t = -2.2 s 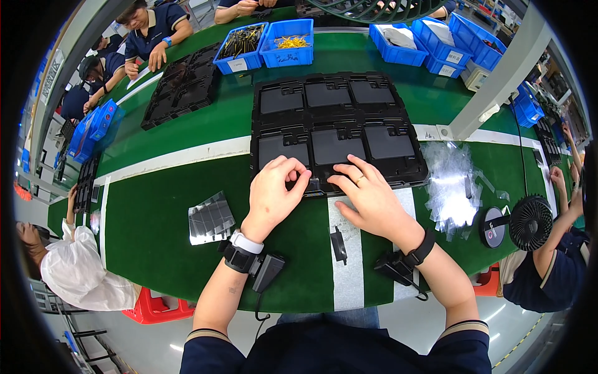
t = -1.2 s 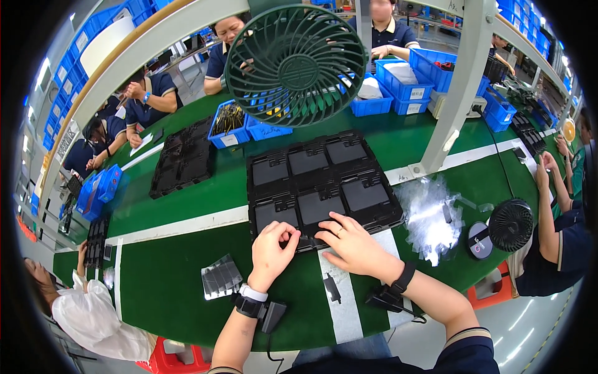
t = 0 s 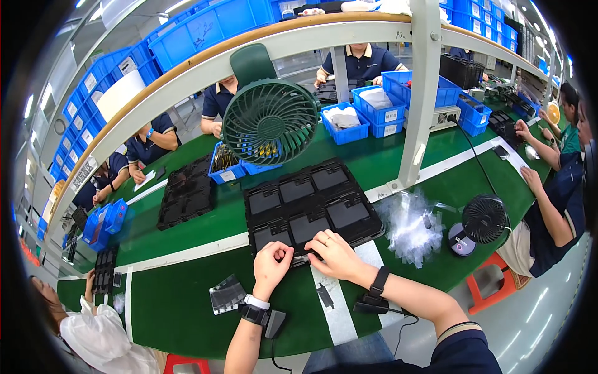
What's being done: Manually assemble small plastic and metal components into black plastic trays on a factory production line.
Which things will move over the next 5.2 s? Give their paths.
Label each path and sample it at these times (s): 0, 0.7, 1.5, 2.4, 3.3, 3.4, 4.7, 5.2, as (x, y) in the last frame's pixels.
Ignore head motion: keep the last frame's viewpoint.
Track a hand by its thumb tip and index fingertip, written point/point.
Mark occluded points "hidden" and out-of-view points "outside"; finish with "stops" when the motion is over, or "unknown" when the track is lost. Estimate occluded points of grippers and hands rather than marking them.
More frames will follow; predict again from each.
left hand: (291, 250)/(287, 252) (309, 240)/(305, 253) (317, 251)/(310, 264) (319, 253)/(309, 266) stops
right hand: (310, 257)/(309, 248) (303, 248)/(311, 248) (311, 262)/(314, 259) stops

